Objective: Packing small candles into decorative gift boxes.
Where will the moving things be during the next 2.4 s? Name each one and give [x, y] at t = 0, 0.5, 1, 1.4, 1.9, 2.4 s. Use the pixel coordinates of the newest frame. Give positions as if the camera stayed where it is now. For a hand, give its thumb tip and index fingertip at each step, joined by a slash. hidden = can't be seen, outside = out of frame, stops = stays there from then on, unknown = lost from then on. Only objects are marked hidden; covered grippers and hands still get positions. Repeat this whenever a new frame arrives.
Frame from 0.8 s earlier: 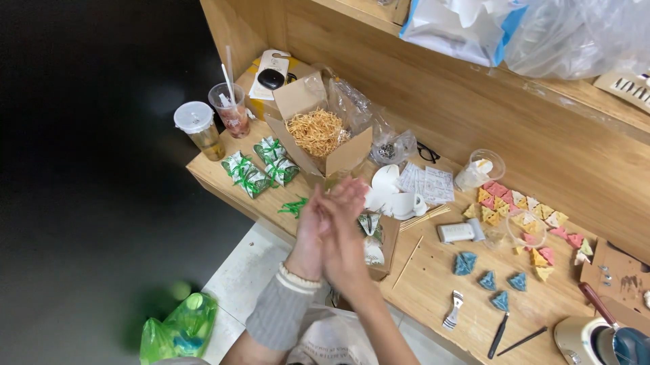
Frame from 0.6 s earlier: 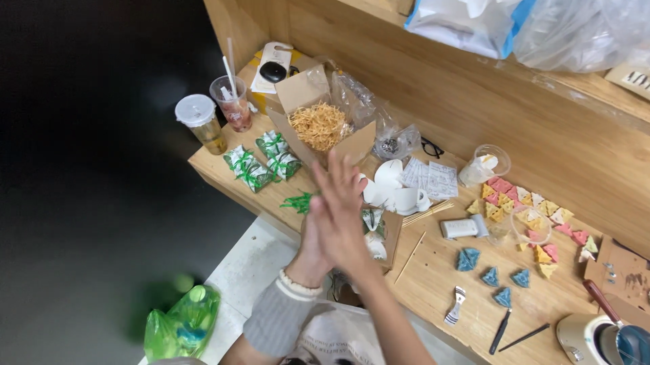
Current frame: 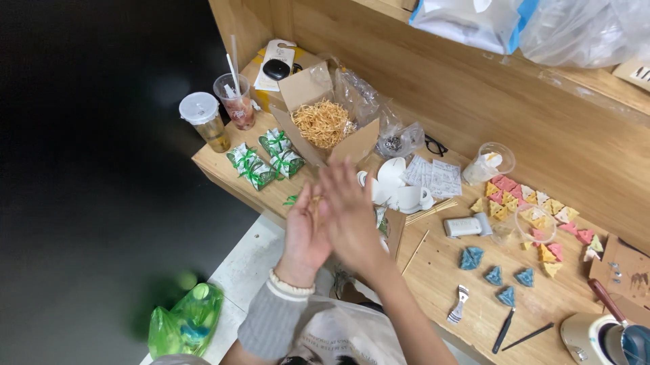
small wad of tan shredded paper: [316, 211] [323, 212] [330, 213] [336, 214] [338, 214] hidden
left hand: [312, 184]/[335, 172] [328, 193]/[345, 188] [332, 184]/[340, 202] [325, 187]/[335, 194] [317, 192]/[343, 177] [366, 227]/[367, 194]
right hand: [323, 202]/[323, 169] [335, 202]/[336, 163] [319, 253]/[329, 198] [343, 205]/[338, 183] [336, 197]/[332, 176] [420, 233]/[414, 229]

